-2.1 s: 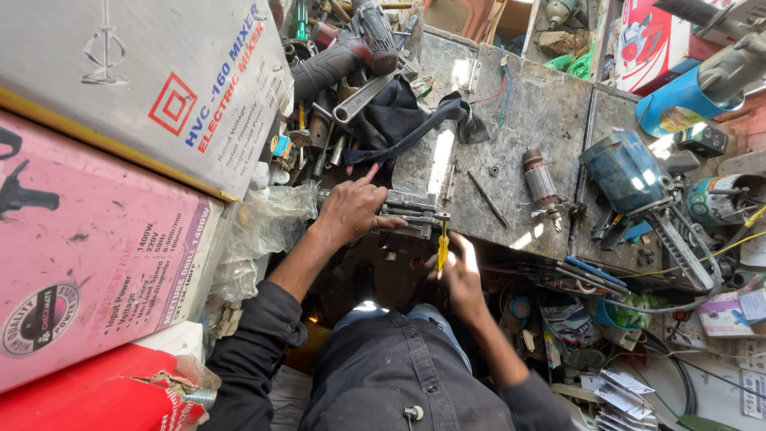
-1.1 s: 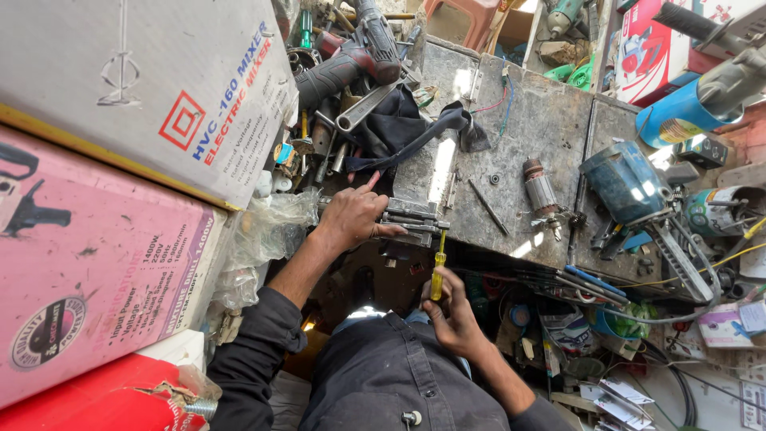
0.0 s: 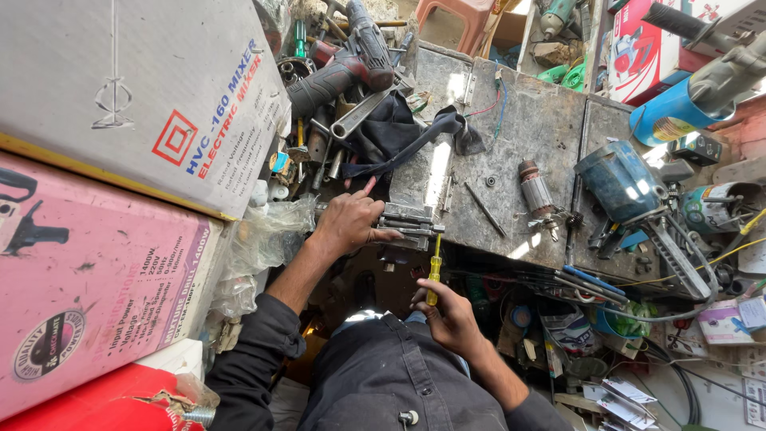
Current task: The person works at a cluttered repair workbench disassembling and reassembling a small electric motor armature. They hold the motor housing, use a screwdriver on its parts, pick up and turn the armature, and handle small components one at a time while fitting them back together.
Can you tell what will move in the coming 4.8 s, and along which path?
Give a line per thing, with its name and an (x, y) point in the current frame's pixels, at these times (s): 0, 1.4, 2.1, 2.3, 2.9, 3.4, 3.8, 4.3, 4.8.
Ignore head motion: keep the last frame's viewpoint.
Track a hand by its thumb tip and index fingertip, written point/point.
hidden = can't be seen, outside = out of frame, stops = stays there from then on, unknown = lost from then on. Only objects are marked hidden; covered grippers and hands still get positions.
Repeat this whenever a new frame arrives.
yellow screwdriver: (434, 271) (474, 260) (518, 249) (518, 232) (501, 207) (502, 202) (503, 205) (511, 212) (511, 212)
motor armature with fan: hidden (362, 254) (475, 208) (474, 207) (478, 221) (466, 216) (468, 211) (470, 208) (470, 202)
thin steel rod: (483, 210) (483, 210) (483, 210) (483, 210) (483, 210) (483, 210) (483, 210) (512, 234) (454, 267)
left hand: (399, 238)/(364, 219) (335, 197)/(374, 225) (484, 136)/(480, 181) (487, 135)/(482, 175) (488, 169)/(469, 157) (475, 168)/(456, 146) (485, 188)/(455, 151) (488, 189)/(456, 157) (422, 208)/(416, 177)
right hand: (418, 302)/(424, 273) (478, 260)/(462, 262) (507, 260)/(507, 254) (503, 237)/(508, 232) (490, 217)/(502, 209) (482, 220)/(482, 211) (479, 233)/(499, 229) (507, 245)/(501, 257) (466, 282)/(462, 282)

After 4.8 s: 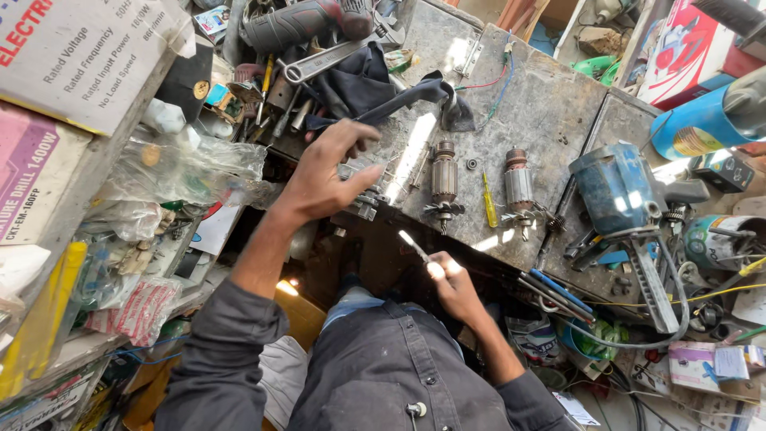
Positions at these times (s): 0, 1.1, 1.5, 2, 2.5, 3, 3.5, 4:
metal bearing puller: (363, 192) (361, 191) (356, 190) (360, 192) (344, 182) (356, 172) (402, 185) (417, 202)
thin steel rod: (415, 248) (355, 241) (356, 240) (350, 249) (352, 243) (353, 239) (446, 246) (468, 199)
left hand: (372, 175)/(375, 141) (351, 206)/(362, 177) (352, 206)/(355, 167) (347, 201)/(363, 178) (338, 196)/(346, 170) (351, 183)/(365, 170) (392, 188)/(407, 185) (423, 214)/(425, 200)
right hand: (430, 266)/(427, 265) (371, 246)/(376, 261) (363, 245)/(378, 250) (338, 232)/(345, 243) (328, 228)/(331, 221) (355, 247)/(356, 236) (444, 271)/(432, 260) (465, 223)/(475, 206)

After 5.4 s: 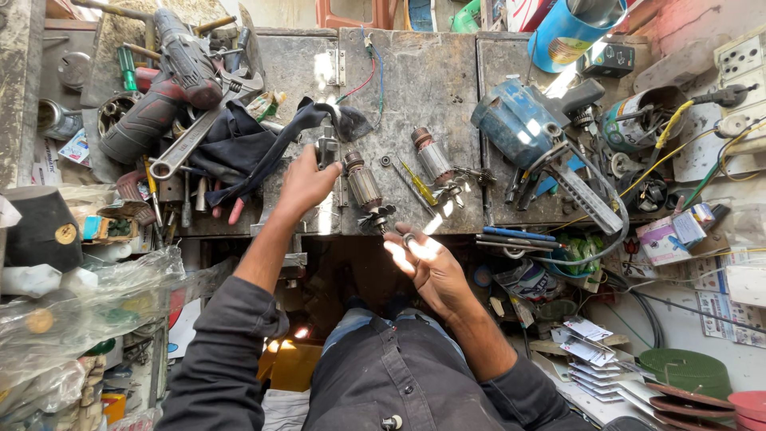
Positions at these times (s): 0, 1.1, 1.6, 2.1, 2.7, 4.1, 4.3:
metal bearing puller: (327, 146) (309, 176) stops
small silver ball bearing: (408, 239) (418, 238) (404, 244) (415, 229) (373, 203) (419, 197) (417, 199)
small dark ball bearing: (385, 160) (385, 160) (385, 160) (385, 160) (381, 158) (429, 180) (425, 183)
left hand: (335, 165)/(322, 160) (391, 261)/(389, 244) (385, 261)/(376, 241) (413, 237)/(417, 219) (384, 209)/(375, 197) (411, 205)/(416, 179) (411, 206)/(417, 180)
right hand: (417, 241)/(401, 229) (419, 238)/(425, 216) (409, 246)/(416, 222) (424, 231)/(429, 206) (380, 161)/(375, 150) (421, 203)/(423, 172) (423, 201)/(421, 172)

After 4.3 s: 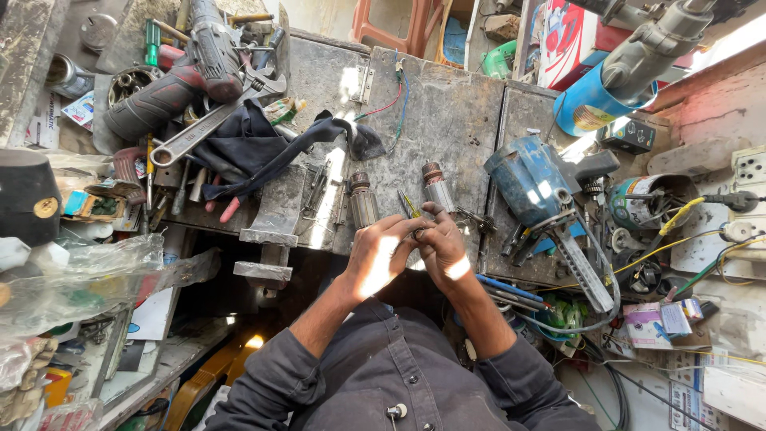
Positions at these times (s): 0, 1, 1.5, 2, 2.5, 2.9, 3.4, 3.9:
small silver ball bearing: (418, 233) (364, 235) (377, 225) (409, 228) (413, 236) (413, 230) stops
small dark ball bearing: (429, 218) (408, 202) (387, 185) stops
left hand: (411, 242)/(422, 218) (357, 196)/(378, 207) (336, 190)/(390, 199) (398, 252)/(401, 223) (410, 254)/(392, 244) (407, 248)/(401, 205) (403, 258)/(383, 242) (408, 244)/(403, 213)
right hand: (423, 236)/(427, 205) (396, 203)/(398, 193) (378, 240)/(382, 220) (405, 236)/(412, 212) (414, 233)/(419, 205) stops

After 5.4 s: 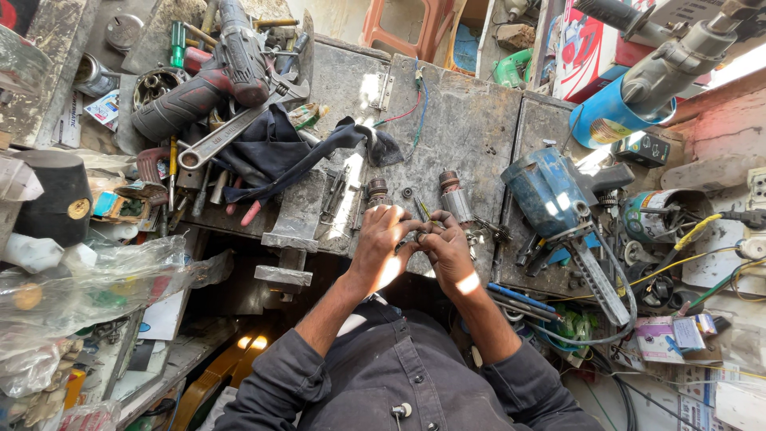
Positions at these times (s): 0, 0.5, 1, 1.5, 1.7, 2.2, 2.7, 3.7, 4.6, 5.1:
small silver ball bearing: (421, 237) (426, 248) (429, 249) (432, 249) (429, 250) (425, 254) (417, 256) (426, 263) stops
left hand: (415, 245)/(421, 226) (424, 258)/(422, 236) (427, 261)/(430, 237) (425, 257)/(431, 235) (420, 255)/(431, 238) (418, 258)/(429, 248) (415, 266)/(422, 247) (419, 272)/(425, 252) (423, 274)/(428, 254) (426, 273)/(425, 256)
right hand: (424, 237)/(433, 213) (439, 255)/(440, 223) (443, 257)/(443, 239) (440, 254)/(443, 240) (435, 258)/(441, 242) (428, 259)/(435, 241) (422, 259)/(432, 245) (444, 268)/(448, 244) (443, 268)/(447, 252) (438, 272)/(448, 250)

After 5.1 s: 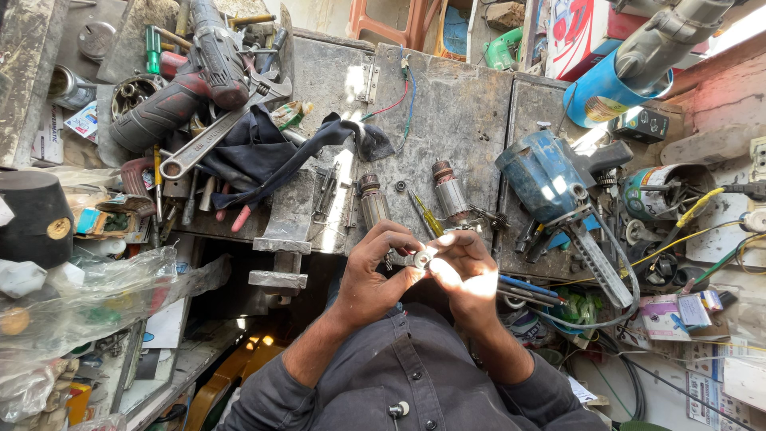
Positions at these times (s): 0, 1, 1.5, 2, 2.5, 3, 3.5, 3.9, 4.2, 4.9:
small silver ball bearing: (423, 259) (427, 259) (423, 265) (420, 264) (423, 267) (427, 272) (429, 274) (432, 277) (436, 281) (439, 284)
left hand: (422, 268)/(420, 250) (416, 265)/(419, 247) (426, 272)/(418, 254) (425, 271)/(412, 253) (424, 277)/(423, 247) (431, 281)/(423, 260) (441, 289)/(422, 262) (441, 292)/(432, 262) (443, 298)/(433, 267) (445, 303)/(435, 270)
right hand: (435, 265)/(444, 242) (438, 263)/(448, 240) (439, 275)/(451, 247) (437, 272)/(448, 247) (435, 271)/(444, 243) (447, 272)/(449, 244) (447, 273)/(450, 244) (452, 274)/(456, 246) (455, 280)/(457, 246) (457, 284)/(457, 247)

